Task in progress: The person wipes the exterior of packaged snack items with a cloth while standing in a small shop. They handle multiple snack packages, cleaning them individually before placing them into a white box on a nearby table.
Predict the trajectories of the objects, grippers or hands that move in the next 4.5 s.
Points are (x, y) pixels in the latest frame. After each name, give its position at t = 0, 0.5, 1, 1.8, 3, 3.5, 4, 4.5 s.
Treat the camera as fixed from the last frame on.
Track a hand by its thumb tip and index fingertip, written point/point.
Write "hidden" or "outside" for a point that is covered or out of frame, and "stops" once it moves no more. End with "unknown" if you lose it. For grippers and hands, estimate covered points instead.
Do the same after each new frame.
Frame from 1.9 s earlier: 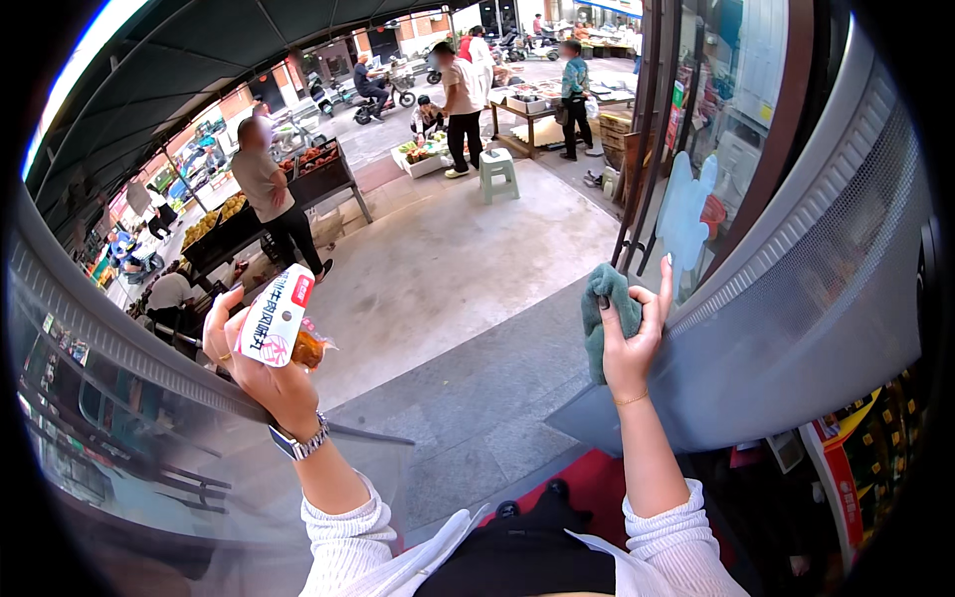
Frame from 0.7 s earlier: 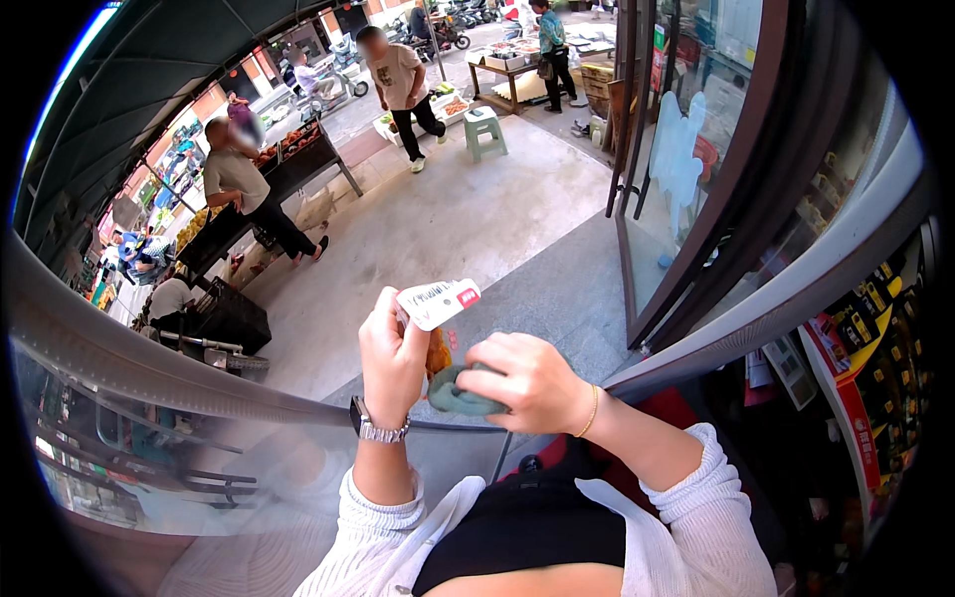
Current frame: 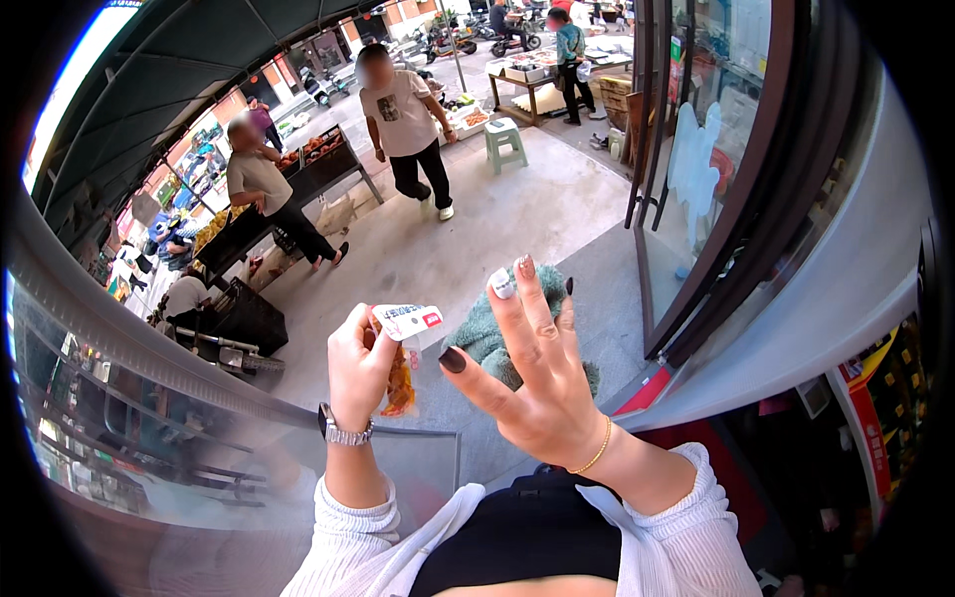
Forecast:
orange snack packet with white label: (401, 358) (406, 399) (539, 496) hidden hidden hidden hidden hidden
green cleaning cloth: (500, 331) (469, 421) (614, 556) hidden hidden hidden hidden hidden
grey mesh door curtain panel: (172, 448) (137, 469) (183, 551) (183, 551) hidden hidden hidden hidden
grey mesh door curtain panel: (813, 328) (798, 334) (811, 349) hidden hidden hidden hidden hidden
left hand: (394, 319)/(391, 326) (412, 371)/(392, 380) (547, 516)/(521, 498) unknown
right hand: (471, 370)/(427, 354) (451, 473)/(423, 480) (585, 583)/outside unknown

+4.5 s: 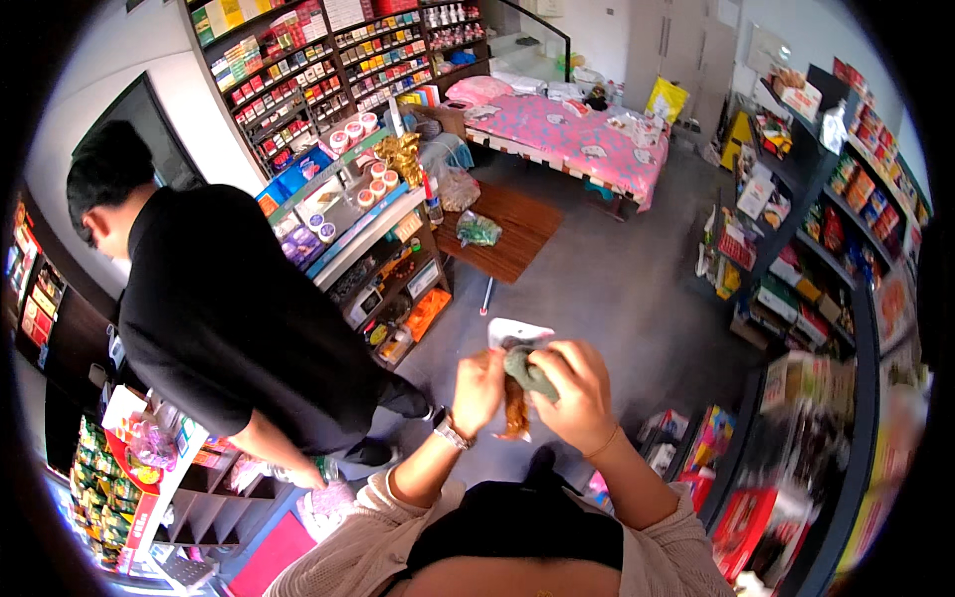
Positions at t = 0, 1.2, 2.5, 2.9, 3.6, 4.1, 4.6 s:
orange snack packet with white label: (515, 382) (573, 148) (564, 92) (589, 67) (679, 113) (685, 113) (654, 114)
green cleaning cloth: (530, 372) (585, 132) (660, 153) (654, 127) (680, 122) (690, 123) (673, 122)
left hand: (500, 347)/(511, 367) (560, 135)/(567, 147) (554, 85)/(556, 78) (579, 55)/(585, 57) (678, 106)/(680, 107) (683, 106)/(684, 106) (651, 112)/(652, 113)
right hand: (536, 381)/(536, 359) (591, 141)/(585, 124) (647, 151)/(638, 151) (653, 126)/(647, 125) (676, 118)/(677, 119) (688, 122)/(687, 120) (671, 122)/(670, 120)

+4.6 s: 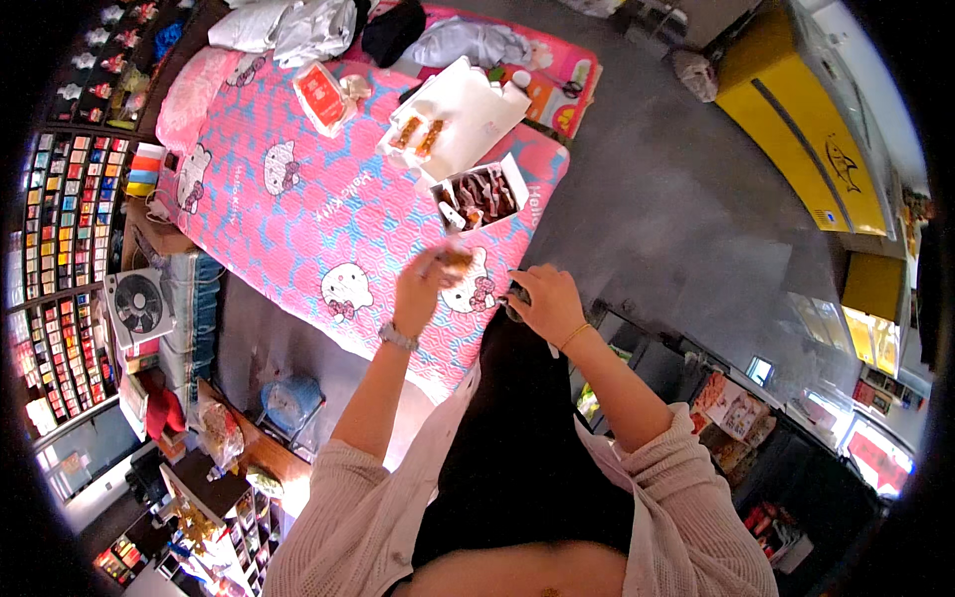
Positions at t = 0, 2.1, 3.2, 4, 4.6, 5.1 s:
left hand: (436, 262)/(449, 249) (444, 322)/(431, 305) (624, 240)/(629, 243) (633, 311)/(631, 318) (621, 271)/(620, 274) (532, 193)/(532, 195)
right hand: (510, 298)/(513, 279) (605, 450)/(608, 438) (474, 413)/(472, 412) (457, 346)/(450, 342) (469, 368)/(460, 363) (464, 393)/(457, 394)

